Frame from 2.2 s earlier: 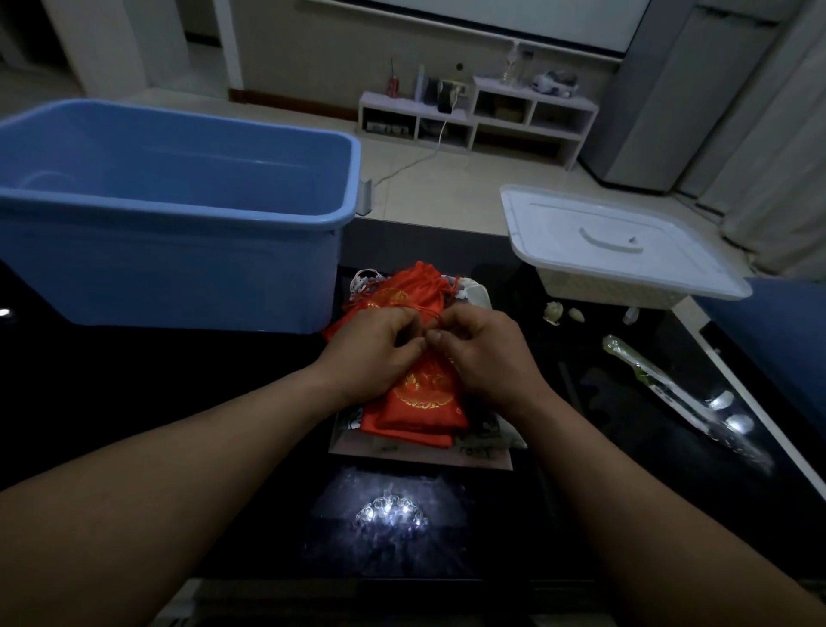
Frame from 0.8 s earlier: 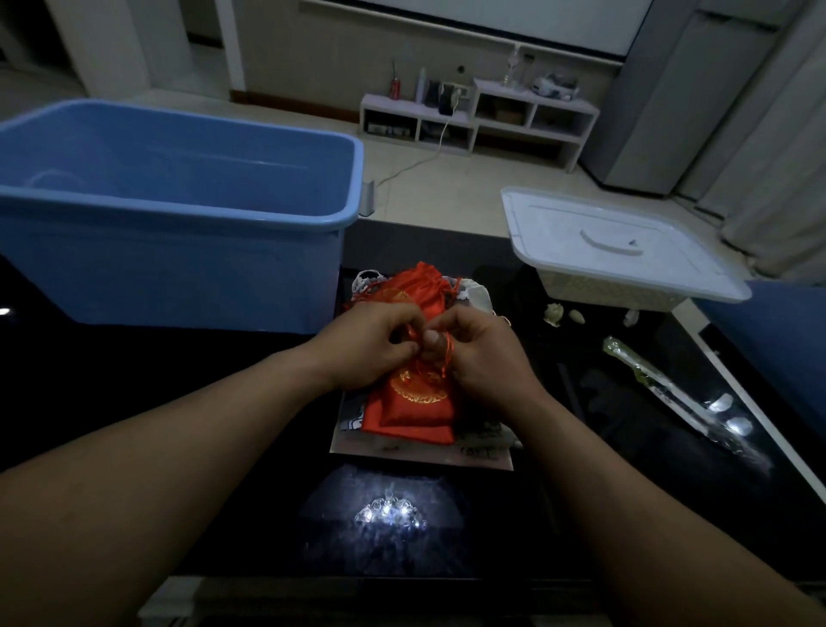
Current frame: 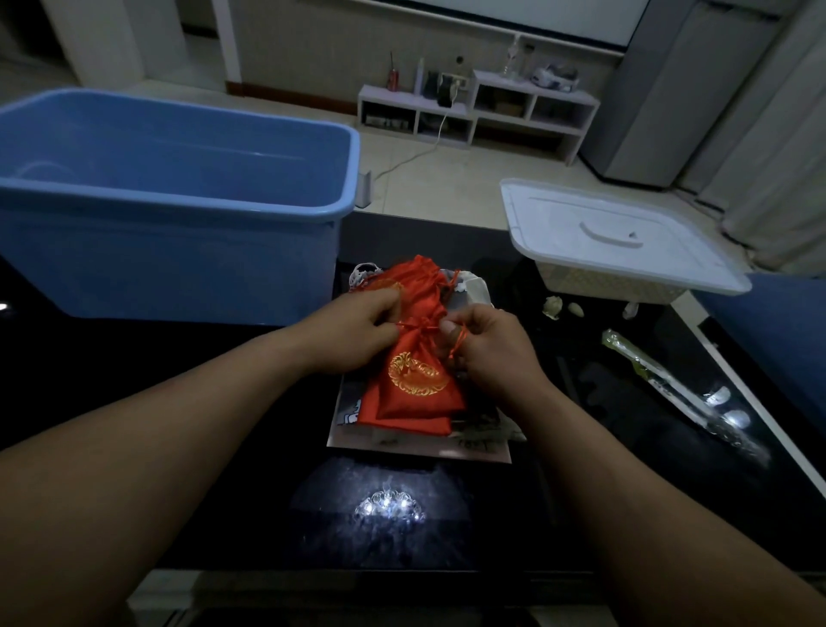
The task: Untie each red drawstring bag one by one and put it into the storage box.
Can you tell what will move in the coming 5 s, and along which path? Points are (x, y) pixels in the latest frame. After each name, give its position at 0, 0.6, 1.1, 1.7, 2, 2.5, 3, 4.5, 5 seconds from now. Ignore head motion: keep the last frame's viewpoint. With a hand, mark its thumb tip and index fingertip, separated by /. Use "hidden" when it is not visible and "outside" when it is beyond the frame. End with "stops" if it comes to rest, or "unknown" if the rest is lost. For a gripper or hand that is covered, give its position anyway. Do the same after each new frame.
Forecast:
red drawstring bag with gold emblem: (418, 374) (419, 375) (418, 371) (419, 374) (422, 373) (419, 372) (426, 372) (433, 382) (432, 383)
left hand: (395, 328)/(386, 328) (405, 307)/(411, 312) (402, 305)/(396, 320) (399, 343)/(400, 346) (406, 321)/(405, 337) (403, 298)/(411, 308) (396, 282)/(405, 302) (442, 330)/(443, 311) (445, 320)/(435, 328)
right hand: (443, 325)/(441, 334) (452, 322)/(441, 305) (421, 343)/(418, 326) (421, 335)/(422, 341) (442, 306)/(434, 313) (420, 317)/(426, 293) (453, 293)/(437, 302) (445, 317)/(436, 322) (444, 319)/(436, 316)

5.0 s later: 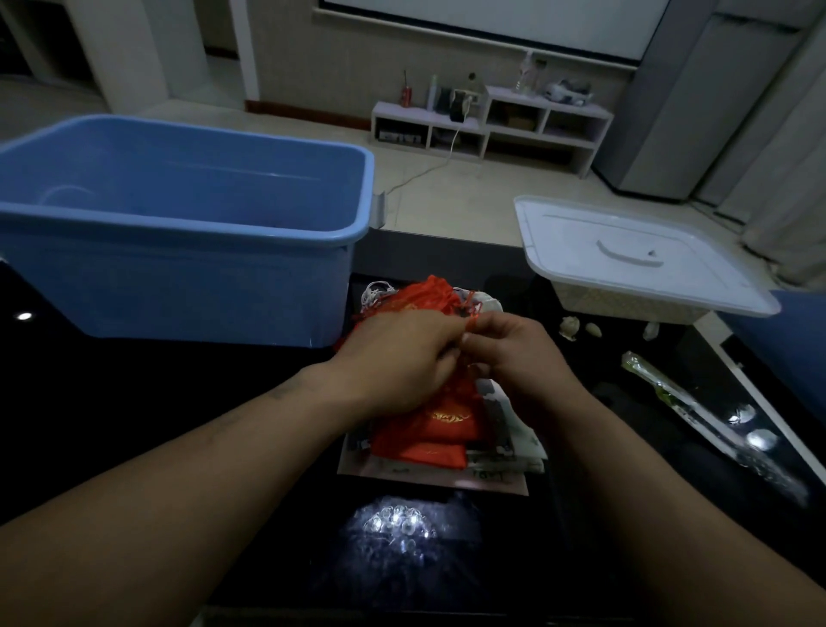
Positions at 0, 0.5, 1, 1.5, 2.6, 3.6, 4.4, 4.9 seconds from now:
red drawstring bag with gold emblem: (445, 410) (444, 404) (441, 405) (442, 407) (463, 422) (453, 263) hidden hidden
red drawstring bag with gold emblem: (407, 450) (407, 450) (407, 450) (407, 450) (407, 450) (407, 450) (407, 450) (440, 394)
left hand: (459, 345)/(448, 354) (457, 349)/(450, 346) (445, 348)/(434, 350) (436, 343)/(439, 349) (437, 365)/(426, 367) (375, 225)/(408, 255) (396, 284)/(391, 295) (419, 348)/(423, 350)
right hand: (458, 342)/(450, 340) (458, 349)/(460, 340) (450, 342)/(448, 338) (449, 345)/(438, 339) (444, 353)/(445, 350) (447, 238)/(438, 236) (463, 330)/(471, 359) (453, 372)/(458, 382)

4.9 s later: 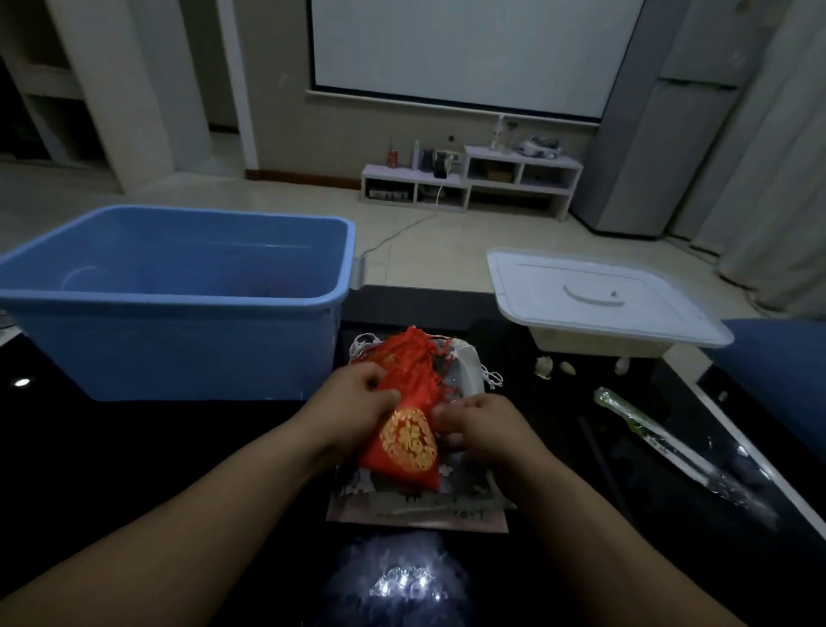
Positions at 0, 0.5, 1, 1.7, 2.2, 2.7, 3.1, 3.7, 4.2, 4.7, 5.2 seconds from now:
red drawstring bag with gold emblem: (407, 436) (423, 432) (419, 440) (417, 449) (416, 442) (405, 453) (396, 461) (395, 462) (392, 467) (390, 462) (415, 468)
left hand: (399, 395)/(402, 397) (405, 369)/(422, 385) (389, 375)/(404, 383) (430, 381)/(432, 401) (428, 363)/(428, 385) (424, 364)/(427, 383) (419, 353)/(409, 372) (408, 397)/(423, 386) (412, 393)/(406, 407) (416, 406)/(414, 407) (414, 410)/(400, 412)
right hand: (432, 416)/(437, 425) (440, 385)/(427, 394) (469, 374)/(444, 384) (434, 352)/(421, 375) (451, 366)/(442, 357) (428, 395)/(427, 385) (427, 402)/(418, 405) (426, 394)/(419, 397) (423, 396)/(419, 401) (426, 401)/(422, 401) (424, 404)/(416, 404)

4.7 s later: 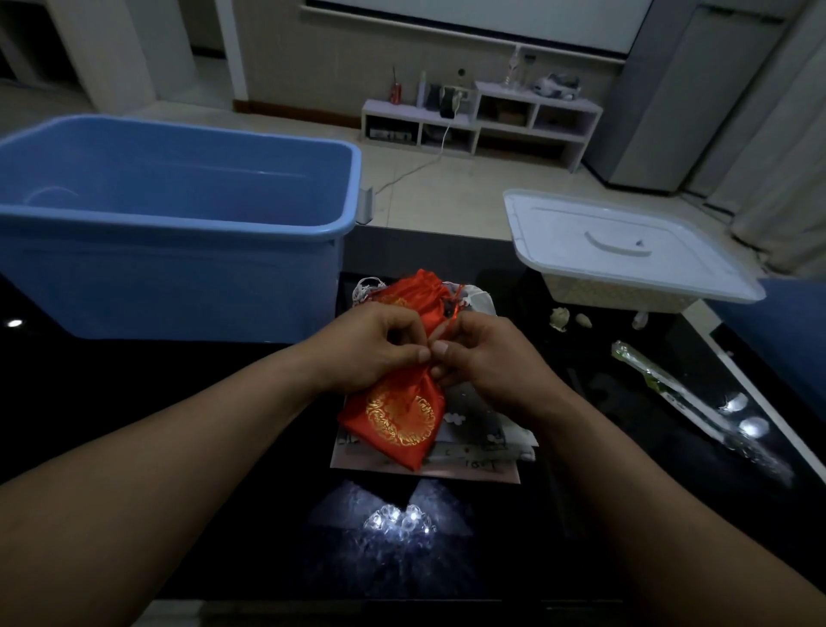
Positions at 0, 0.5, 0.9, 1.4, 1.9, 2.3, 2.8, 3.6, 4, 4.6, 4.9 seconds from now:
red drawstring bag with gold emblem: (400, 411) (427, 418) (423, 413) (433, 415) (444, 422) (454, 404) (449, 388) (200, 206) hidden hidden hidden
left hand: (428, 353)/(426, 354) (425, 357)/(410, 359) (424, 350)/(425, 358) (424, 350)/(424, 359) (426, 358)/(410, 358) (416, 351)/(402, 355) (436, 339)/(425, 354) (148, 126)/(143, 115) (396, 262)/(403, 263) (391, 353)/(393, 338) (400, 338)/(399, 344)
right hand: (438, 348)/(434, 349) (436, 352)/(429, 351) (434, 347)/(427, 342) (435, 345)/(427, 345) (442, 350)/(436, 351) (458, 342)/(454, 340) (456, 316)/(457, 309) (286, 116)/(312, 133) (468, 307)/(461, 311) (443, 340)/(442, 361) (438, 335)/(435, 361)

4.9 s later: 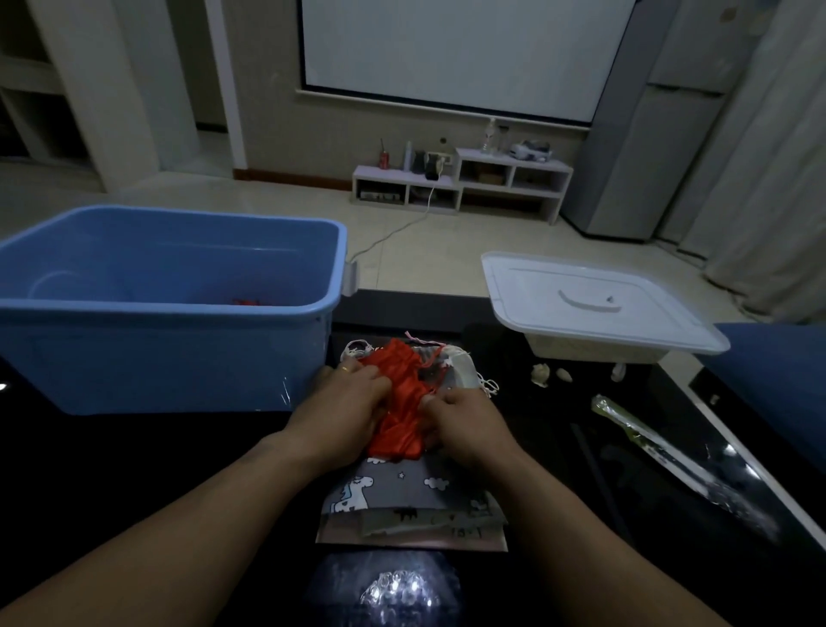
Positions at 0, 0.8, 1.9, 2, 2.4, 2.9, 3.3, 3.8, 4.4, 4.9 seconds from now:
red drawstring bag with gold emblem: (400, 403) (405, 443) (417, 447) (422, 451) (418, 456) (413, 462) (414, 459) (419, 461) (414, 476) (421, 468)
left hand: (385, 403)/(384, 410) (405, 374)/(415, 392) (418, 357)/(430, 371) (429, 364)/(441, 366) (429, 364)/(441, 376) (424, 364)/(437, 377) (392, 346)/(412, 375) (413, 356)/(428, 391) (440, 363)/(453, 372) (417, 398)/(416, 404)
right hand: (422, 399)/(420, 424) (419, 412)/(406, 421) (467, 364)/(459, 378) (456, 355)/(449, 373) (451, 361)/(438, 364) (427, 392)/(423, 381) (435, 385)/(424, 385) (440, 394)/(432, 394) (421, 412)/(413, 422) (434, 404)/(428, 414)

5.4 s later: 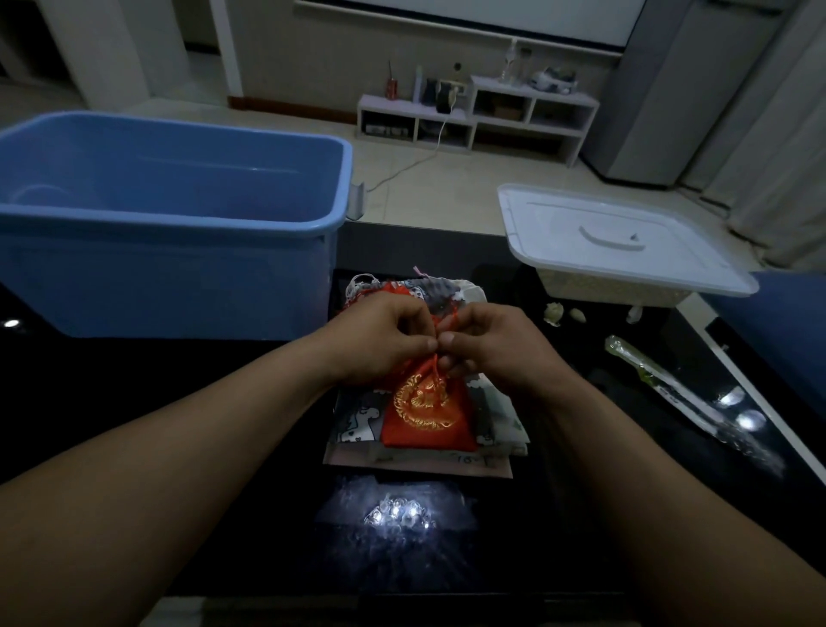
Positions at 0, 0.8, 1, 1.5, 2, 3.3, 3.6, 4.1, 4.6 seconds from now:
red drawstring bag with gold emblem: (427, 402) (430, 412) (431, 414) (430, 412) (425, 411) (422, 420) (423, 418) (423, 426) (430, 415)
left hand: (436, 343)/(434, 345) (433, 352)/(429, 351) (433, 349)/(429, 349) (430, 347)/(421, 349) (424, 348)/(438, 349) (416, 358)/(416, 359) (418, 352)/(425, 355) (408, 355)/(393, 359) (434, 375)/(406, 385)
right hand: (443, 341)/(440, 338) (441, 342)/(439, 336) (440, 342)/(438, 335) (440, 344)/(436, 339) (434, 345)/(431, 343) (434, 357)/(419, 353) (439, 353)/(425, 347) (440, 357)/(437, 355) (450, 345)/(448, 346)

